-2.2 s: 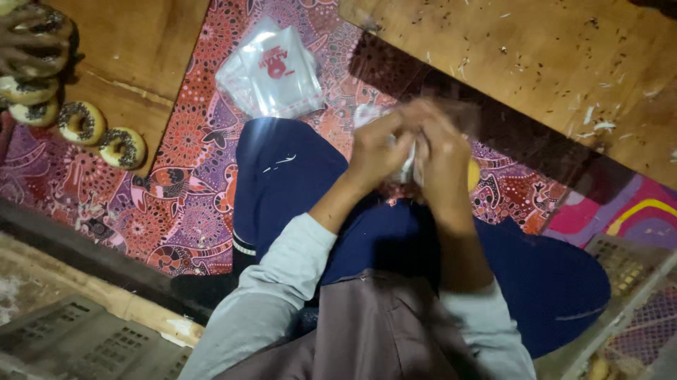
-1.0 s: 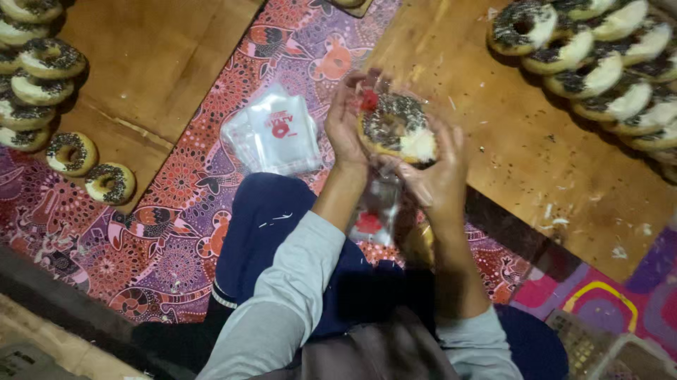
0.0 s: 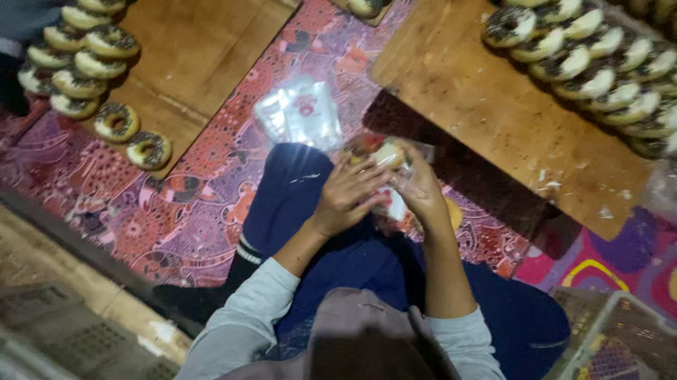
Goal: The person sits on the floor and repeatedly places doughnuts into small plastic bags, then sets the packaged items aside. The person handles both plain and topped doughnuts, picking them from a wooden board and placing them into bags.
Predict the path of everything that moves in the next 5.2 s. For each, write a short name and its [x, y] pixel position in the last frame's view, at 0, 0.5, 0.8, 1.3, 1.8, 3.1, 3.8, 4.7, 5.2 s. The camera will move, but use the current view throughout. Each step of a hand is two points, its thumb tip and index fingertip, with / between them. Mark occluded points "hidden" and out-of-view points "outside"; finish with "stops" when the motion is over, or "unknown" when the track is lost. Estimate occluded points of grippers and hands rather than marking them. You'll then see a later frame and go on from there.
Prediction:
clear plastic bag with red logo: [385, 156] [322, 188] [305, 204] [306, 209] [308, 217] [313, 194] [439, 204] outside [612, 337]
chocolate and white topped doughnut: [379, 156] [318, 193] [301, 216] [302, 221] [305, 219] [314, 196] [441, 204] outside [615, 335]
stack of bagged doughnuts: [452, 215] [452, 215] [452, 215] [452, 215] [452, 215] [452, 215] [432, 214] outside [597, 336]
clear plastic bag with red logo: [392, 207] [392, 207] [392, 207] [392, 207] [392, 207] [392, 207] [392, 207] [392, 207] [378, 175]
left hand: [382, 201]/[385, 178] [317, 203]/[311, 182] [288, 192]/[294, 186] [287, 194]/[295, 191] [296, 196]/[298, 191] [292, 209]/[292, 215] [423, 205]/[415, 203] [363, 155]/[356, 152] [378, 158]/[375, 146]
right hand: [377, 170]/[392, 135] [338, 175]/[335, 180] [372, 164]/[373, 154] [350, 141]/[348, 127] [313, 182]/[303, 164] [344, 198]/[351, 204] [446, 201]/[461, 198] outside [594, 335]/[629, 339]

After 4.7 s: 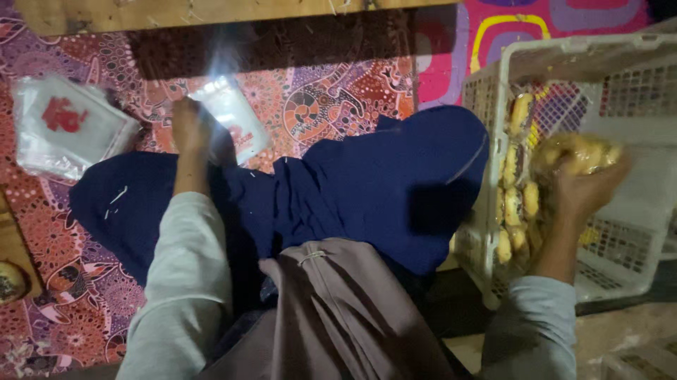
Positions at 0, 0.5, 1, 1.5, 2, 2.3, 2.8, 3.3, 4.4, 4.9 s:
clear plastic bag with red logo: [587, 156] [540, 109] hidden hidden hidden hidden hidden hidden hidden hidden
chocolate and white topped doughnut: [587, 156] [540, 109] hidden hidden hidden hidden hidden hidden hidden hidden
stack of bagged doughnuts: [566, 157] [525, 115] hidden hidden hidden hidden hidden hidden hidden hidden
clear plastic bag with red logo: [231, 118] [237, 112] [220, 100] [217, 55] outside outside outside [114, 35] [132, 161] [146, 164]
chocolate and white topped doughnut: hidden hidden hidden hidden outside outside outside [92, 39] [116, 180] [128, 175]
left hand: [206, 105]/[198, 106] [217, 98]/[203, 87] [235, 94]/[211, 77] [203, 63]/[194, 49] outside outside outside [176, 107]/[133, 76] [91, 197]/[88, 182] [109, 194]/[102, 180]
right hand: [567, 158]/[614, 144] [522, 119]/[557, 100] [237, 82]/[236, 72] [199, 61]/[179, 30] outside outside outside [155, 66]/[155, 25] [173, 152]/[166, 141] [169, 161]/[160, 141]

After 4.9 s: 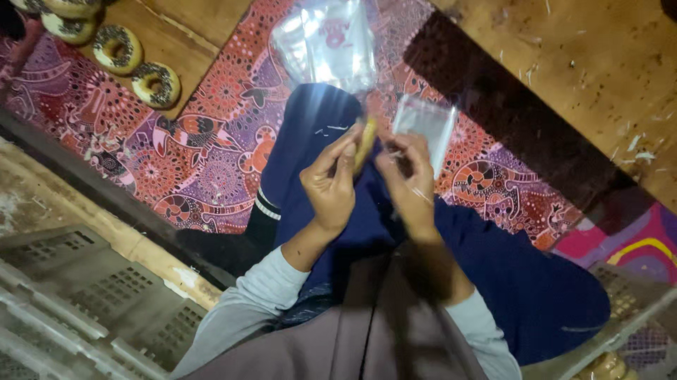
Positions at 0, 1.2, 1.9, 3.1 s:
clear plastic bag with red logo: [370, 142] [360, 149] hidden [493, 170]
chocolate and white topped doughnut: [364, 144] [361, 149] hidden [493, 170]
clear plastic bag with red logo: [425, 131] [425, 131] [448, 123] [490, 18]
left hand: [349, 148]/[352, 134] [340, 152]/[337, 159] [443, 130]/[449, 112] outside
right hand: [388, 156]/[396, 138] [391, 160]/[397, 159] [456, 121]/[458, 116] [600, 6]/outside

